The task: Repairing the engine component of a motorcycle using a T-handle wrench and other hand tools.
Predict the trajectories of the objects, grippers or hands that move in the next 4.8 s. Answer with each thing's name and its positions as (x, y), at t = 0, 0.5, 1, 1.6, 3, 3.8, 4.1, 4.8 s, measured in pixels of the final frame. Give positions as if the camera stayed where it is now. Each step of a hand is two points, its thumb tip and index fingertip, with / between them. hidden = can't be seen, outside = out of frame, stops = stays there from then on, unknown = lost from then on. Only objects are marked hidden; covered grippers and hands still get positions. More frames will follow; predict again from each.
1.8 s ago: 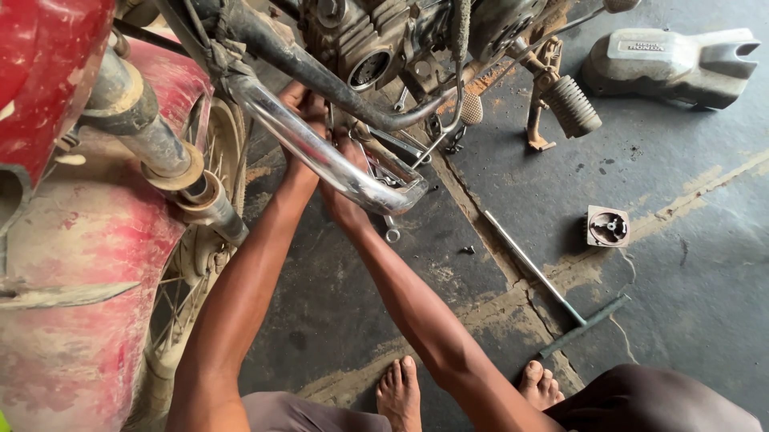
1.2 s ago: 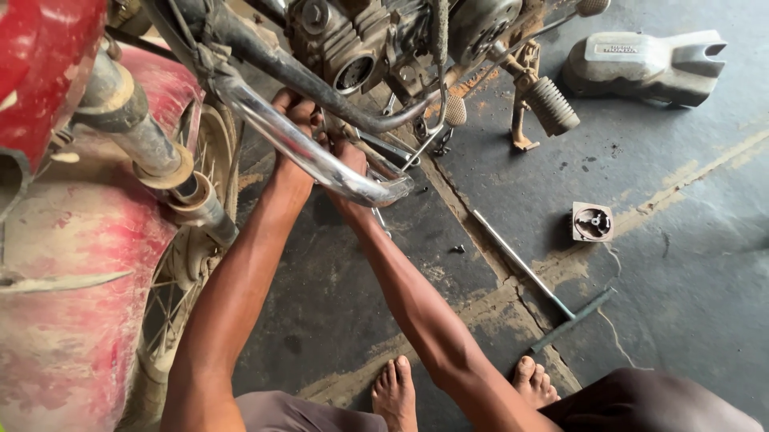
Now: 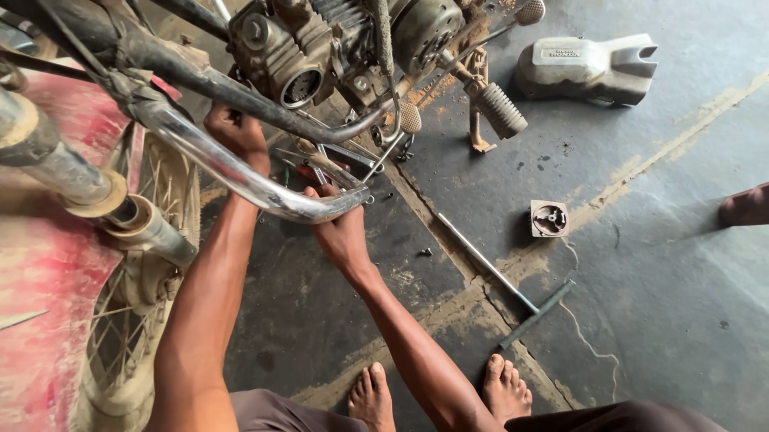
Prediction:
left hand: (247, 94)/(251, 99) (255, 100)/(259, 103) (247, 94)/(258, 106) (244, 89)/(255, 108) (233, 81)/(247, 89) (253, 82)/(258, 93) (264, 89)/(261, 93) (264, 82)/(256, 99)
right hand: (306, 190)/(314, 211) (309, 194)/(308, 210) (314, 195)/(313, 209) (323, 193)/(319, 206) (324, 196)/(321, 211) (328, 208)/(327, 211) (330, 206)/(331, 220) (334, 207)/(333, 226)

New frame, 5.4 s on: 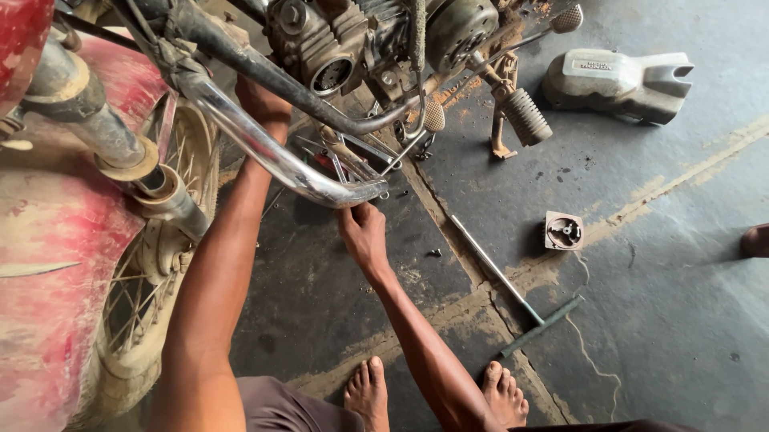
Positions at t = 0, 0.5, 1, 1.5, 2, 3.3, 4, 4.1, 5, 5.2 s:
left hand: (278, 68)/(270, 75) (276, 65)/(273, 87) (275, 74)/(274, 84) (278, 68)/(272, 83) (275, 66)/(269, 90) (263, 58)/(263, 86) (245, 48)/(254, 69) (243, 39)/(249, 59) (258, 41)/(253, 29) (259, 47)/(248, 22)

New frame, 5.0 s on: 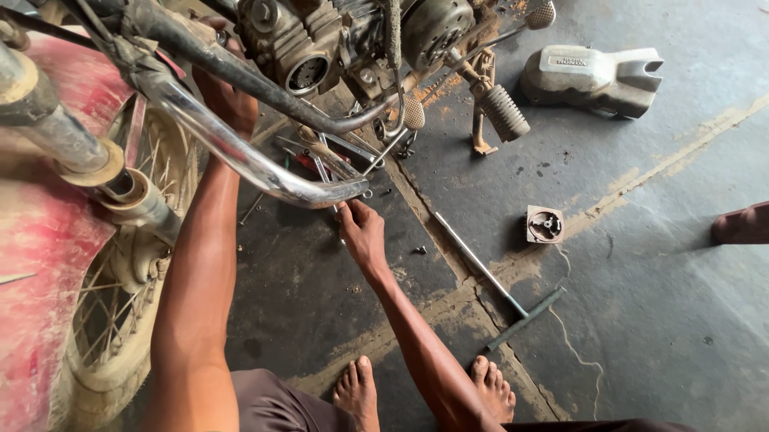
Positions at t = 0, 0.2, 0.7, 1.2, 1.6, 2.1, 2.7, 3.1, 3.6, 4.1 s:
short chrome spanner: hidden hidden hidden hidden hidden hidden hidden (239, 44) (277, 66) (271, 70)
left hand: (232, 41)/(226, 29) (234, 47)/(222, 22) (243, 62)/(213, 13) (242, 60)/(212, 20) (247, 48)/(225, 12) (252, 58)/(224, 28) (256, 57)/(236, 21) (238, 53)/(235, 45) (282, 88)/(267, 50) (280, 92)/(273, 63)
right hand: (341, 201)/(338, 218) (338, 203)/(337, 221) (338, 203)/(338, 222) (340, 203)/(339, 223) (339, 200)/(341, 222) (341, 201)/(341, 220) (349, 202)/(349, 220) (358, 198)/(354, 216) stops

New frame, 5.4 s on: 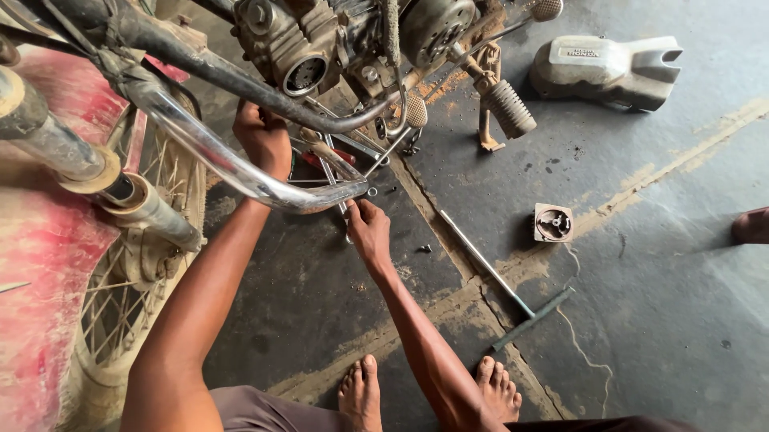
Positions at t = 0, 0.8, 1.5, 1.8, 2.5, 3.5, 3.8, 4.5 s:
small steel open-ended spanner: hidden hidden hidden hidden hidden (380, 222) (398, 228) (398, 228)
left hand: (272, 107)/(275, 109) (270, 88)/(280, 106) (252, 60)/(255, 65) (253, 78)/(260, 92) (259, 83)/(264, 96) (279, 105)/(278, 100) (268, 87)/(249, 60) (261, 93)/(262, 94)
right hand: (350, 200)/(348, 218) (349, 201)/(347, 220) (349, 204)/(348, 222) (350, 203)/(349, 221) (351, 203)/(349, 222) (369, 232)/(381, 225) (394, 201)/(406, 199) (239, 71)/(241, 57)

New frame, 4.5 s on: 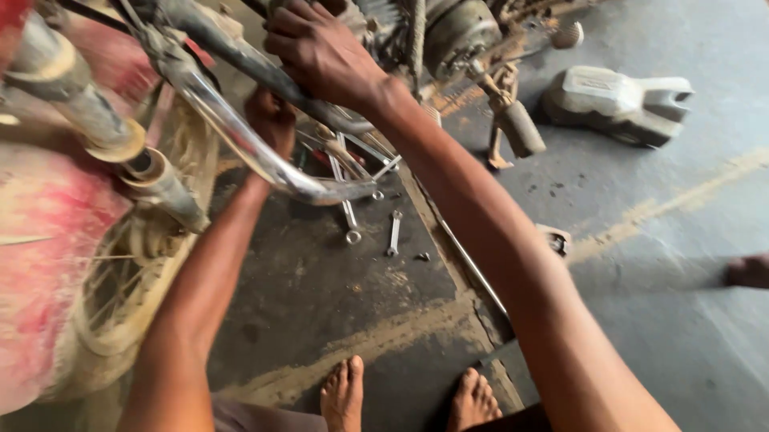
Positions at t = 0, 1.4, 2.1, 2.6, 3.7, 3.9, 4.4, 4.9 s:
left hand: (290, 91)/(291, 92) (301, 83)/(293, 75) (305, 88)/(301, 82) (301, 87)/(301, 87) (310, 93)/(305, 93) (307, 91)/(308, 92) (309, 93)/(301, 89) (306, 90)/(314, 92)
right hand: (277, 68)/(281, 55) (298, 61)/(296, 39) (298, 69)/(301, 46) (302, 68)/(304, 44) (295, 75)/(292, 56) stops

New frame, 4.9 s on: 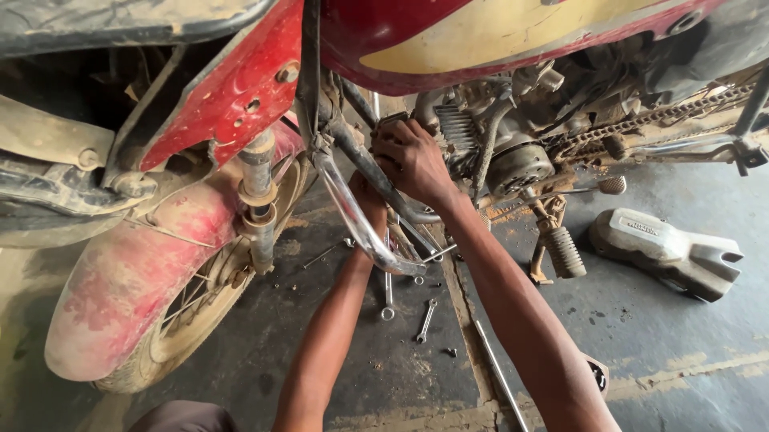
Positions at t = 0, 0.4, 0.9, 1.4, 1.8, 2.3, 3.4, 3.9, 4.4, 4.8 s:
left hand: (377, 171)/(382, 175) (377, 176)/(375, 174) (370, 166)/(373, 158) (367, 157)/(374, 154) (356, 154)/(367, 152) (356, 155)/(368, 155) (362, 185)/(374, 181) (343, 184)/(354, 178) (348, 180)/(361, 172) (371, 173)/(386, 164)
right hand: (379, 162)/(379, 149) (381, 164)/(378, 149) (379, 167)/(379, 152) (380, 163)/(378, 153) (380, 165)/(382, 156) (420, 153)/(417, 137) (456, 148)/(455, 139) (404, 124)/(406, 115) (401, 116)/(396, 110) (402, 119)/(396, 106)

